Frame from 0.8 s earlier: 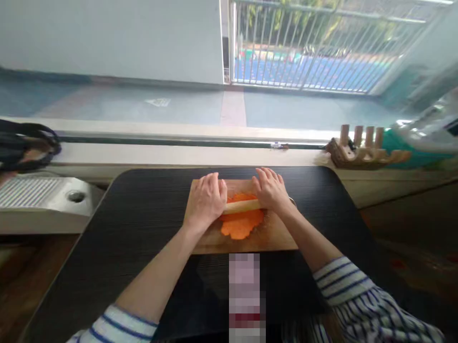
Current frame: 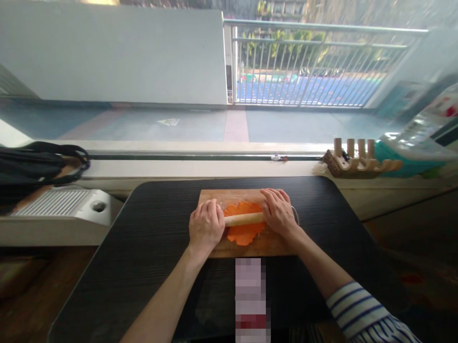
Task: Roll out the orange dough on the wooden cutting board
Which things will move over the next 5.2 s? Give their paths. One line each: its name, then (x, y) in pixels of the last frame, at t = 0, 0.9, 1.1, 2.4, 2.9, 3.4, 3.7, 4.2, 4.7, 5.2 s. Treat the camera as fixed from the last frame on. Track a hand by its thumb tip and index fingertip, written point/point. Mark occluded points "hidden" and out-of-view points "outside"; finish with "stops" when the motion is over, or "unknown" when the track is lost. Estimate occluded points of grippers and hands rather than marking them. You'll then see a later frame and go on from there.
wooden rolling pin: (245, 219) (242, 209) (241, 207) (241, 200) (246, 214) (251, 229) (250, 228) (251, 229) (252, 241) (250, 233)
left hand: (218, 208)/(218, 204) (217, 189)/(216, 188) (217, 186)/(216, 186) (219, 193)/(219, 196) (227, 204)/(222, 213) (232, 222)/(226, 222) (230, 215)/(226, 206) (231, 217)/(227, 205) (235, 239)/(228, 221) (238, 244)/(230, 229)
right hand: (264, 201)/(260, 193) (259, 187)/(256, 183) (257, 184)/(255, 182) (256, 175)/(257, 179) (263, 189)/(260, 192) (265, 207)/(261, 207) (265, 207)/(262, 204) (270, 207)/(265, 200) (272, 225)/(268, 215) (275, 216)/(271, 216)

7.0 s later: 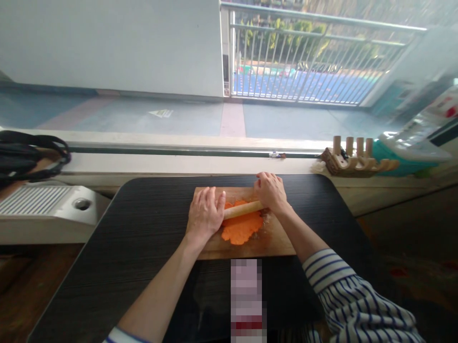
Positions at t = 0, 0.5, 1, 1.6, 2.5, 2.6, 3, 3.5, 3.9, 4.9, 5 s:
wooden rolling pin: (242, 210) (243, 214) (240, 205) (241, 207) (238, 200) (238, 200) (242, 209) (244, 229) (243, 219) (240, 208) (241, 211)
left hand: (224, 196)/(214, 189) (225, 203)/(217, 195) (220, 184)/(213, 181) (219, 189)/(213, 186) (217, 176)/(213, 180) (218, 177)/(213, 183) (221, 195)/(218, 193) (228, 235)/(217, 212) (227, 216)/(215, 200) (223, 199)/(214, 191) (226, 205)/(215, 195)
right hand: (259, 181)/(255, 179) (261, 188)/(257, 185) (257, 175)/(255, 177) (262, 190)/(257, 186) (258, 180)/(254, 181) (258, 182)/(254, 181) (263, 195)/(259, 191) (271, 230)/(266, 213) (263, 211)/(262, 198) (258, 192)/(254, 185) (260, 196)/(257, 188)

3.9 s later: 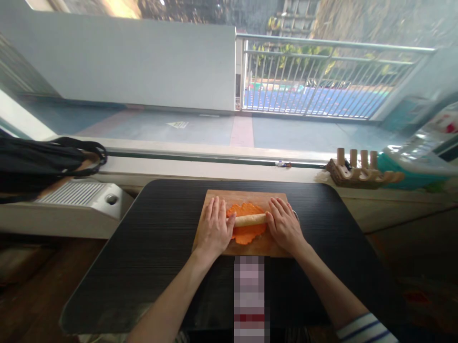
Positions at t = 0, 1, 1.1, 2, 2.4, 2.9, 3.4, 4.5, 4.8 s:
wooden rolling pin: (249, 220) (247, 210) (247, 213) (250, 228) (251, 234) (250, 240) (250, 231) (242, 212) (239, 210)
left hand: (235, 216)/(224, 201) (232, 200)/(224, 193) (234, 206)/(224, 196) (237, 236)/(230, 217) (230, 239)/(232, 228) (230, 252)/(230, 242) (236, 245)/(230, 227) (227, 203)/(217, 194) (225, 197)/(216, 190)
right hand: (268, 213)/(268, 202) (264, 196)/(260, 190) (265, 200)/(263, 193) (274, 234)/(271, 219) (281, 240)/(272, 231) (278, 235)/(269, 227) (275, 227)/(264, 216) (253, 192)/(251, 187) (252, 189)/(250, 188)

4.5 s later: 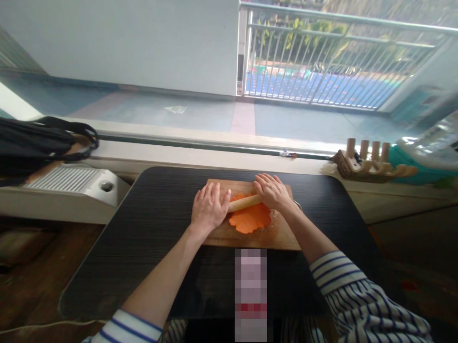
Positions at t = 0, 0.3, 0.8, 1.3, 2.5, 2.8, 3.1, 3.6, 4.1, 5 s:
wooden rolling pin: (243, 203) (241, 201) (239, 199) (240, 196) (241, 209) (242, 218) (241, 226) (253, 229) (253, 224) (253, 221)
left hand: (229, 193)/(218, 184) (227, 187)/(217, 180) (225, 180)/(217, 175) (227, 171)/(218, 170) (226, 199)/(218, 188) (226, 217)/(218, 200) (226, 234)/(220, 214) (234, 238)/(232, 223) (242, 229)/(228, 209) (242, 219)/(228, 200)
right hand: (256, 183)/(254, 178) (255, 179)/(252, 179) (257, 179)/(255, 180) (260, 176)/(257, 182) (257, 202)/(257, 191) (260, 223)/(259, 205) (266, 238)/(259, 219) (281, 233)/(272, 223) (278, 228)/(268, 216) (273, 216)/(270, 202)

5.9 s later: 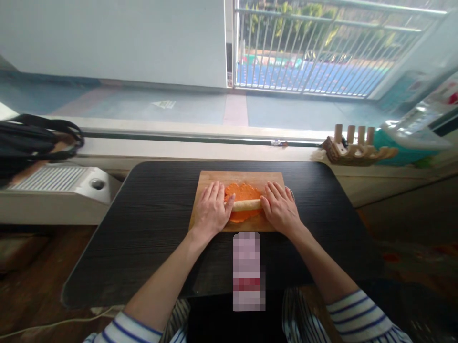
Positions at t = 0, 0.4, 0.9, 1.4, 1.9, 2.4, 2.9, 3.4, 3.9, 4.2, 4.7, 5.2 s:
wooden rolling pin: (247, 205) (246, 209) (246, 208) (245, 204) (245, 206) (244, 197) (244, 201) (242, 193) (240, 191) (241, 189) (240, 186) (241, 183)
left hand: (234, 197)/(223, 185) (234, 203)/(223, 188) (233, 203)/(224, 188) (232, 193)/(224, 182) (231, 196)/(224, 184) (230, 178)/(222, 171) (231, 188)/(223, 177) (229, 172)/(221, 166) (230, 166)/(223, 163) (231, 161)/(224, 162) (232, 155)/(225, 158) (232, 151)/(227, 156)
right hand: (263, 198)/(263, 186) (263, 206)/(265, 191) (263, 207)/(267, 190) (261, 197)/(263, 184) (262, 202)/(266, 188) (258, 181)/(259, 174) (260, 193)/(262, 183) (259, 179)/(259, 172) (260, 175)/(259, 170) (259, 173)/(259, 169) (260, 168)/(260, 167) (261, 165)/(260, 171)

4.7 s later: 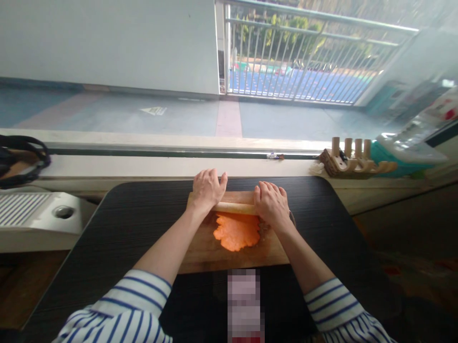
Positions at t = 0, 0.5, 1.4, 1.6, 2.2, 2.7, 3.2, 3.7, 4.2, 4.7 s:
wooden rolling pin: (236, 208) (237, 204) (239, 231) (237, 235) (232, 250) (235, 244) (235, 248) (233, 246) (235, 239) (236, 234)
left hand: (226, 174)/(218, 176) (226, 170)/(220, 174) (224, 224)/(218, 209) (224, 243)/(218, 222) (217, 263)/(210, 240) (223, 248)/(209, 224) (225, 254)/(210, 227) (225, 248)/(210, 221) (223, 236)/(212, 215) (218, 226)/(213, 212)
right hand: (258, 188)/(257, 185) (258, 183)/(257, 189) (257, 232)/(257, 216) (258, 239)/(260, 223) (254, 252)/(253, 242) (250, 242)/(250, 222) (252, 244)/(250, 223) (252, 236)/(251, 215) (250, 225)/(250, 208) (250, 214)/(249, 199)

